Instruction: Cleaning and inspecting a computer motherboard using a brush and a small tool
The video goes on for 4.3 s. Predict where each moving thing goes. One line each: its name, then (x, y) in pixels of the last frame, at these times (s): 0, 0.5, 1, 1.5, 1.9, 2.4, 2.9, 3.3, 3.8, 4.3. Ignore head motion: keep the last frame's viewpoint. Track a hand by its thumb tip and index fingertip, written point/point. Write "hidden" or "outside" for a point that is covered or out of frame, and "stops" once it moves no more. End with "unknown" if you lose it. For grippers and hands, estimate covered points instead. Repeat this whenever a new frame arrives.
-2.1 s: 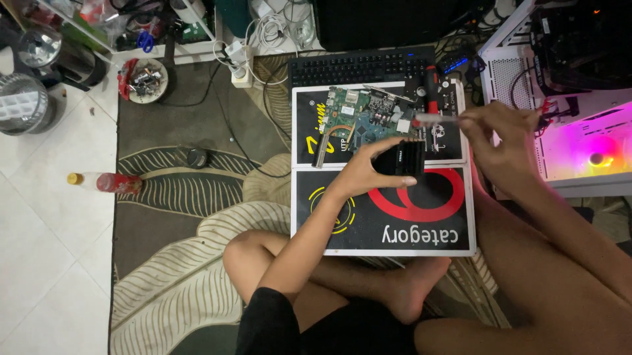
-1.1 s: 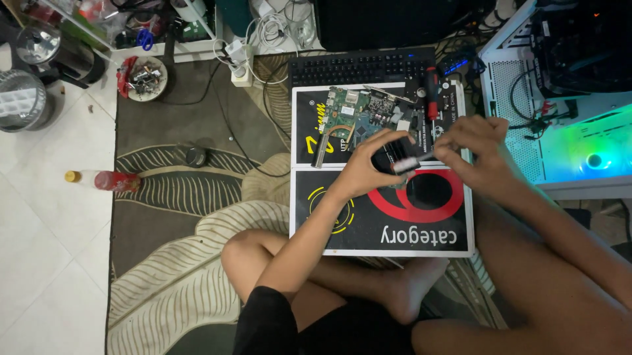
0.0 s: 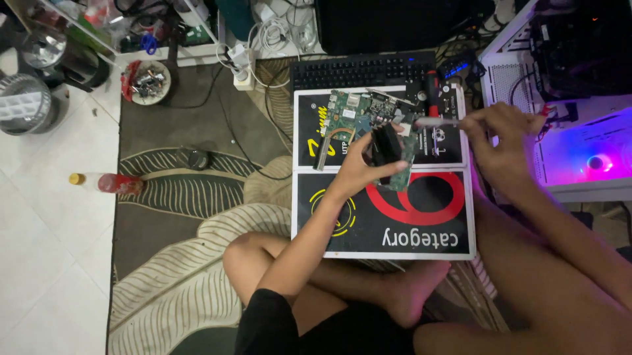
black finned heatsink: (386, 150) (388, 157) (394, 164) (425, 157) (400, 166) (384, 168) (382, 173) (383, 175) (394, 143) (385, 145)
toothbrush with white bristles: (456, 122) (427, 170) (409, 220) (490, 155) (440, 145) (414, 182) (426, 164) (431, 147) (451, 113) (441, 133)
left hand: (403, 169)/(402, 132) (383, 127)/(404, 135) (387, 135)/(402, 144) (399, 133)/(393, 146) (387, 140)/(397, 173) (378, 135)/(387, 171) (383, 148)/(395, 158) (385, 144)/(394, 176) (386, 146)/(392, 121) (394, 148)/(397, 124)
right hand: (464, 125)/(467, 131) (402, 205)/(413, 170) (402, 200)/(412, 192) (424, 184)/(468, 160) (401, 189)/(430, 162) (416, 184)/(415, 185) (432, 163)/(428, 162) (440, 147)/(436, 150) (458, 131)/(452, 121) (447, 139)/(446, 140)

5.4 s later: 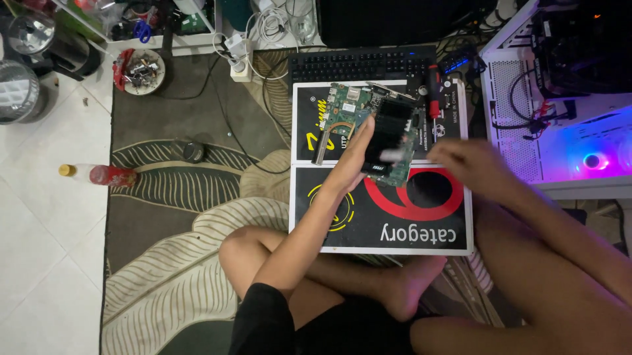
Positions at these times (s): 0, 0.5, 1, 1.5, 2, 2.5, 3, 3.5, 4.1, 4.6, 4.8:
toothbrush with white bristles: (423, 159) (416, 165) (412, 176) (413, 171) (411, 177) (411, 173) (413, 170) (428, 149) (421, 164) (417, 171) (421, 161)
left hand: (376, 116)/(386, 106) (381, 125)/(386, 120) (380, 121)/(395, 126) (383, 119)/(400, 121) (382, 118)/(395, 112) (386, 126)/(404, 113) (391, 125)/(410, 113) (382, 119)/(402, 115) (388, 119)/(392, 114) (379, 115)/(382, 120) (375, 112)/(381, 118)
right hand: (439, 160)/(432, 157) (430, 166)/(422, 169) (421, 177)/(417, 179) (422, 175)/(416, 175) (421, 177)/(416, 176) (423, 174)/(414, 169) (428, 173)/(420, 172) (447, 158)/(434, 150) (434, 165)/(424, 163) (430, 172)/(413, 165) (437, 170)/(426, 161)

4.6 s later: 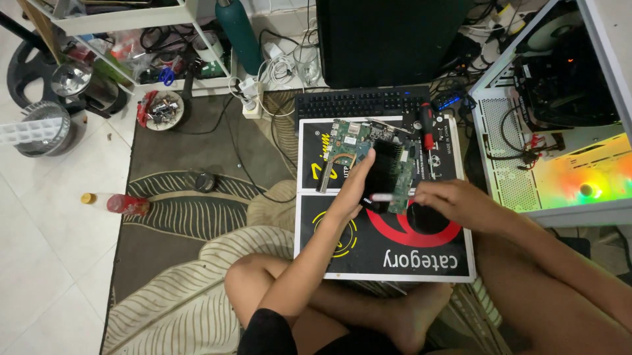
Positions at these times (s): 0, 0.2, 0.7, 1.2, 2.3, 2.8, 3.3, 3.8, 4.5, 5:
black finned heatsink: (381, 176) (378, 174) (377, 174) (376, 179) (380, 183) (381, 182) (382, 180) (388, 176) (393, 184) (373, 166)
toothbrush with white bristles: (412, 197) (415, 189) (420, 177) (421, 175) (404, 205) (407, 199) (443, 150) (421, 168) (420, 173) (440, 155)
left hand: (374, 145)/(377, 150) (370, 143)/(377, 149) (373, 142)/(379, 149) (371, 150)/(390, 164) (374, 156)/(390, 164) (377, 148)/(378, 153) (375, 154)/(398, 157) (388, 149)/(391, 157) (382, 151)/(380, 161) (355, 133)/(390, 145)
right hand: (424, 198)/(408, 191) (431, 196)/(420, 189) (436, 184)/(424, 177) (432, 181)/(425, 180) (413, 209)/(408, 204) (419, 198)/(419, 206) (456, 158)/(449, 168) (428, 169)/(428, 164) (426, 174)/(428, 174) (443, 157)/(447, 153)

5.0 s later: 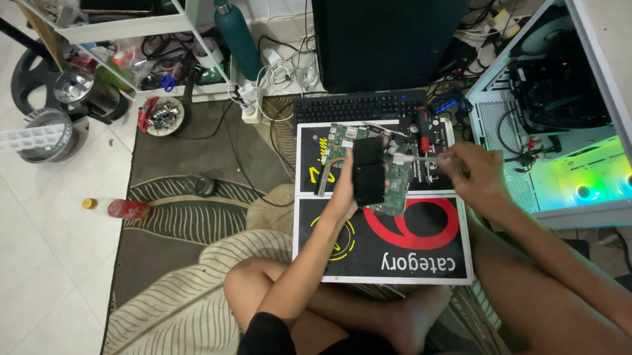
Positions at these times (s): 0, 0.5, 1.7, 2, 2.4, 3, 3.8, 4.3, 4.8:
black finned heatsink: (368, 172) (371, 173) (375, 171) (386, 178) (386, 185) (381, 182) (391, 188) stops
toothbrush with white bristles: (434, 160) (431, 158) (442, 154) (431, 161) (419, 197) (435, 165) (432, 166) (430, 170) (422, 182)
left hand: (350, 139)/(386, 151) (366, 158)/(379, 151) (373, 155)/(373, 143) (371, 156)/(394, 154) (379, 163)/(383, 156) (370, 162)/(394, 172) (385, 160)/(392, 164) (377, 163)/(397, 165) (377, 157)/(398, 162)
right hand: (438, 162)/(441, 158) (440, 167)/(436, 161) (446, 162)/(443, 157) (437, 166)/(435, 163) (415, 196)/(430, 189) (433, 168)/(447, 172) (429, 167)/(441, 172) (430, 171)/(437, 175) (420, 180)/(422, 182)

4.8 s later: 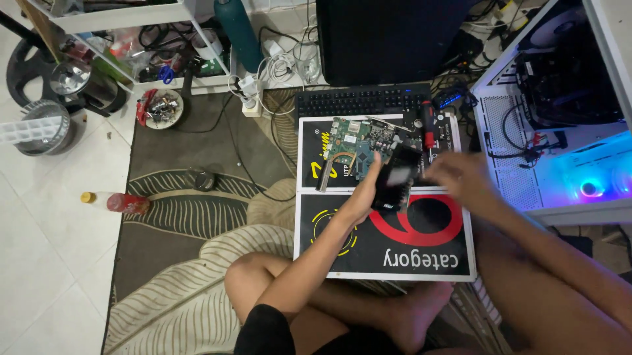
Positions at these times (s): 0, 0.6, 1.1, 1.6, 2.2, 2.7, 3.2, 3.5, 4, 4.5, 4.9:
black finned heatsink: (397, 178) (380, 167) (377, 168) (381, 170) (385, 168) (384, 169) (391, 172) (383, 167) (394, 176) (394, 176) (379, 172)
toothbrush with white bristles: (428, 174) (430, 151) (430, 151) (430, 152) (414, 180) (406, 190) (409, 186) (427, 158) (414, 167) (408, 170) (420, 164)
left hand: (383, 148)/(404, 153) (366, 142)/(388, 157) (357, 139)/(392, 161) (365, 143)/(393, 162) (374, 148)/(391, 153) (369, 143)/(386, 143) (376, 148)/(389, 148) (367, 147)/(394, 150) (376, 159)/(393, 152) (367, 149)/(393, 148) (360, 141)/(394, 156)
right hand: (426, 172)/(428, 173) (439, 165)/(432, 157) (438, 168)/(431, 158) (441, 169)/(432, 158) (430, 189)/(420, 184) (420, 199)/(412, 194) (420, 196)/(416, 186) (439, 165)/(433, 161) (427, 168)/(424, 165) (418, 173)/(422, 170) (431, 167)/(436, 167)

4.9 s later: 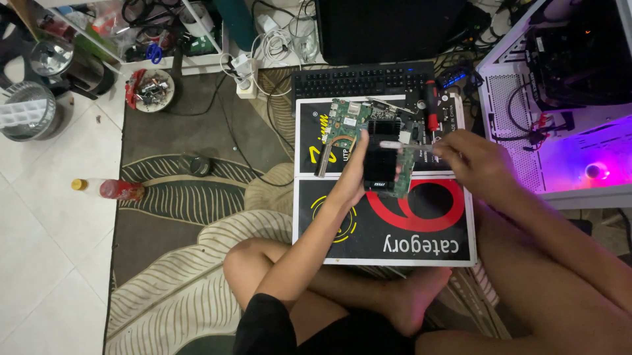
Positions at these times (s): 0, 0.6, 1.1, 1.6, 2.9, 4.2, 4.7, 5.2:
toothbrush with white bristles: (424, 147) (430, 142) (439, 138) (437, 135) (420, 155) (427, 134) (426, 142) (420, 155)
left hand: (361, 123)/(397, 138) (364, 133)/(397, 134) (365, 134)/(398, 145) (372, 129)/(398, 140) (359, 123)/(391, 139) (349, 127)/(391, 132) stops
right hand: (436, 151)/(441, 151) (443, 143)/(443, 143) (446, 143)/(453, 140) (444, 141)/(453, 136) (438, 160)/(435, 153) (445, 151)/(438, 149) (442, 157)/(439, 144) (437, 159)/(433, 152)

